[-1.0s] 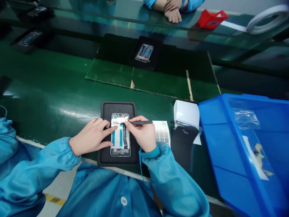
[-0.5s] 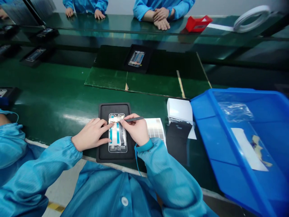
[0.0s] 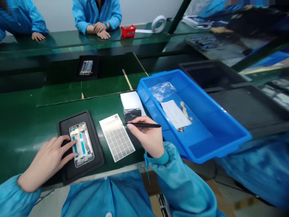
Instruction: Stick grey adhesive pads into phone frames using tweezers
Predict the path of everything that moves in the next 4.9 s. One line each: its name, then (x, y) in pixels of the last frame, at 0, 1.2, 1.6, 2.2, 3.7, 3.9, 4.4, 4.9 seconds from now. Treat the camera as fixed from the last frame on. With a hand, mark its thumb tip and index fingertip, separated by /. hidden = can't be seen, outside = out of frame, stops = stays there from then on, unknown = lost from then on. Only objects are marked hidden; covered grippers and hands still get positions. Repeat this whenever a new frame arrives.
black tweezers: (144, 125) (154, 123) (154, 123) (154, 122) (91, 123) (89, 125) stops
black film sheet with clear liner: (133, 118) (133, 133) (133, 134) (134, 134) (133, 126) stops
left hand: (75, 150)/(78, 139) (136, 118)/(136, 117) (137, 118)/(136, 117) (137, 118)/(136, 117) (69, 136)/(72, 134) (71, 137)/(75, 134) stops
right hand: (127, 124)/(131, 122) (143, 120)/(145, 117) (143, 120)/(145, 117) (143, 119)/(145, 117) (80, 128)/(84, 127) (79, 128)/(82, 128) stops

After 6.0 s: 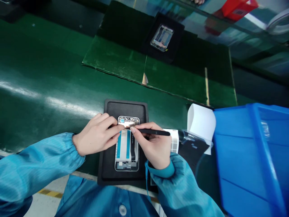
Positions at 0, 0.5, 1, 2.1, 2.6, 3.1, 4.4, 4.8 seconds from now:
black tweezers: (150, 131) (158, 131) (165, 130) (151, 136) (147, 129) (276, 188) (204, 145) (206, 145)
black tray with phone frame: (125, 143) (125, 143) (130, 150) (81, 108) stops
black tray with phone frame: (163, 38) (163, 38) (163, 38) (178, 30) hidden hidden (125, 141) (125, 141)
sheet of grey adhesive pads: (174, 142) (174, 142) (174, 142) (174, 142) (174, 142) (174, 142) (163, 161) (163, 162)
left hand: (119, 133)/(123, 128) (118, 138)/(123, 131) (105, 133)/(96, 134) (159, 53)/(154, 48) unknown
right hand: (133, 128)/(135, 128) (139, 125)/(143, 126) (149, 123)/(152, 123) (144, 131)/(144, 131) (139, 119)/(142, 122) (241, 170)/(241, 161) (188, 141)/(190, 136) (190, 141)/(191, 136)

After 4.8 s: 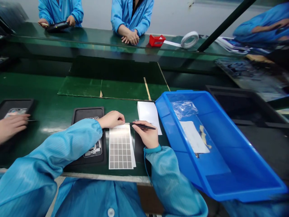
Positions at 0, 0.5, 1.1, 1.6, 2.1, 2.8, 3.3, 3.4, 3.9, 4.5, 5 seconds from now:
black tweezers: (143, 125) (142, 125) (142, 125) (146, 126) (146, 126) (147, 126) (149, 126) (150, 126) (104, 123) (103, 121) (102, 122)
sheet of grey adhesive pads: (121, 146) (119, 146) (119, 146) (120, 144) (121, 144) (120, 145) (123, 130) stops
left hand: (122, 122)/(123, 124) (122, 122)/(123, 124) (122, 122)/(123, 124) (127, 121)/(126, 121) (127, 122)/(127, 123) (128, 122)/(127, 123) (97, 113)/(98, 113) (87, 116)/(87, 116) (82, 129)/(84, 128) (84, 133)/(90, 127) (82, 129)/(85, 128)
right hand: (133, 126)/(135, 123) (133, 126)/(134, 123) (133, 125)/(135, 123) (136, 124)/(139, 123) (136, 124)/(138, 123) (136, 124)/(138, 123) (138, 123)/(140, 123) (137, 123)/(140, 123) (91, 125)/(97, 126) (93, 122)/(99, 123) (91, 124)/(96, 125)

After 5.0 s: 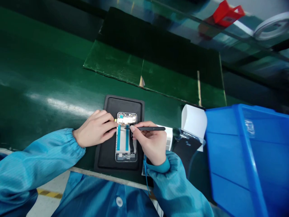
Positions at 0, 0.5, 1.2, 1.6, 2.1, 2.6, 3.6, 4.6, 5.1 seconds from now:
black tweezers: (148, 128) (148, 129) (147, 129) (147, 130) (146, 130) (150, 128) (151, 128) (154, 128) (153, 129)
black tray with phone frame: (123, 135) (123, 135) (123, 135) (123, 135) (123, 135) (123, 135) (123, 135) (114, 129) (51, 89)
left hand: (116, 129)/(117, 126) (116, 129)/(117, 126) (115, 129)/(116, 126) (116, 129)/(118, 126) (118, 134)/(123, 126) (117, 134)/(124, 126) (116, 136)/(120, 128) (97, 123)/(90, 125) (56, 86)/(48, 86)
right hand: (131, 126)/(135, 127) (131, 126)/(134, 127) (131, 127)/(134, 128) (131, 127)/(133, 128) (131, 127)/(133, 128) (135, 125)/(138, 125) (136, 125)/(138, 125) (143, 127)/(142, 125) (144, 127)/(142, 124)

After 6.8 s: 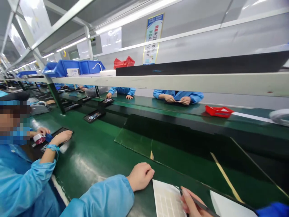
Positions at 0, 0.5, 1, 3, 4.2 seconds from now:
left hand: (153, 171)/(150, 176) (152, 179)/(145, 179) (156, 180)/(157, 182) (151, 173)/(154, 172) (153, 177)/(153, 179)

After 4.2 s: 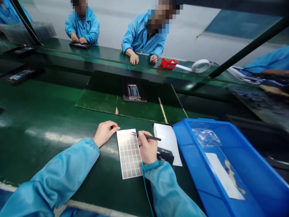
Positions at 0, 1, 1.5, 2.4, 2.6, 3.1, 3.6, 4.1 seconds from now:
black tweezers: (147, 136) (147, 136) (167, 138) (158, 143) stops
black tray with phone frame: (134, 91) (135, 90) (88, 138) (95, 160) stops
left hand: (119, 127)/(118, 129) (120, 93)/(119, 93) (88, 114)/(91, 112) (139, 135)/(136, 137) (137, 134)/(136, 136) stops
right hand: (140, 132)/(139, 133) (141, 132)/(138, 133) (157, 132)/(156, 129) (148, 141)/(148, 138) stops

